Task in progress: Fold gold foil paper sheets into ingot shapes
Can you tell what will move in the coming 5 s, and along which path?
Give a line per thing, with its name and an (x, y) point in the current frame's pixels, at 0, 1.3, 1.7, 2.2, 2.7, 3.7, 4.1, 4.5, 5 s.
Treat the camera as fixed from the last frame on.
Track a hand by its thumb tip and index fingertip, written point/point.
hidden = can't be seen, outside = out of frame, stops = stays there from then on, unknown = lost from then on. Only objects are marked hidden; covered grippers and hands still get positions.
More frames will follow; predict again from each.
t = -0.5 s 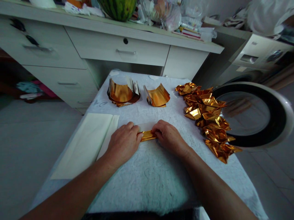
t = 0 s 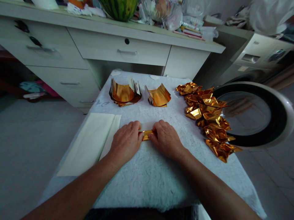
left hand: (140, 133)/(139, 132) (141, 151)/(144, 144) (144, 152)/(148, 142) (143, 151)/(147, 141) (143, 151)/(147, 141) (144, 145)/(144, 140) (143, 138)/(147, 135) (142, 132)/(146, 132) (138, 128)/(142, 125)
right hand: (149, 134)/(154, 133) (144, 136)/(154, 132) (149, 134)/(158, 129) (160, 134)/(165, 126) (157, 132)/(155, 134) (161, 136)/(157, 130) (160, 137)/(156, 130) (159, 132)/(157, 133) (154, 132)/(153, 136)

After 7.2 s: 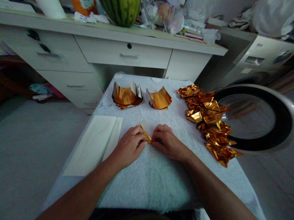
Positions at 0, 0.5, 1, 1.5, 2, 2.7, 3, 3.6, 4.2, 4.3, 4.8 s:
left hand: (146, 141)/(147, 145) (145, 143)/(144, 144) (145, 142)/(144, 145) (145, 139)/(145, 143) (145, 139)/(145, 141) stops
right hand: (153, 143)/(153, 144) (152, 141)/(154, 143) (152, 143)/(154, 144) (151, 141)/(154, 144) (152, 140)/(153, 143) (151, 140)/(154, 143) (153, 139)/(153, 137) (148, 139)/(152, 137) (152, 141)/(150, 122) (153, 141)/(150, 122) (156, 141)/(156, 121)

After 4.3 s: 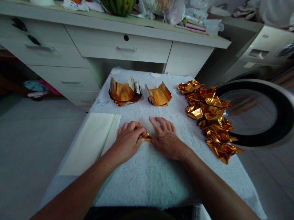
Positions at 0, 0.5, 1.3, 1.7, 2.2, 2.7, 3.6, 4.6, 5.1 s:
gold foil paper sheet with white backing: (147, 133) (147, 134) (145, 131) (145, 130) (146, 121) (155, 126) (153, 135) (149, 135) (148, 135)
left hand: (142, 137)/(144, 138) (140, 138)/(144, 137) (138, 127)/(140, 116) (138, 126)/(141, 118) (137, 122)/(134, 112) (137, 135)/(140, 112) (149, 144)/(153, 146) (147, 144)/(147, 143) (144, 143)/(144, 145)
right hand: (153, 138)/(150, 119) (156, 138)/(155, 117) (150, 141)/(152, 120) (152, 139)/(153, 122) (158, 127)/(154, 124) (162, 122)/(162, 124) (157, 129)/(156, 128) (152, 142)/(152, 143) (152, 143)/(151, 144)

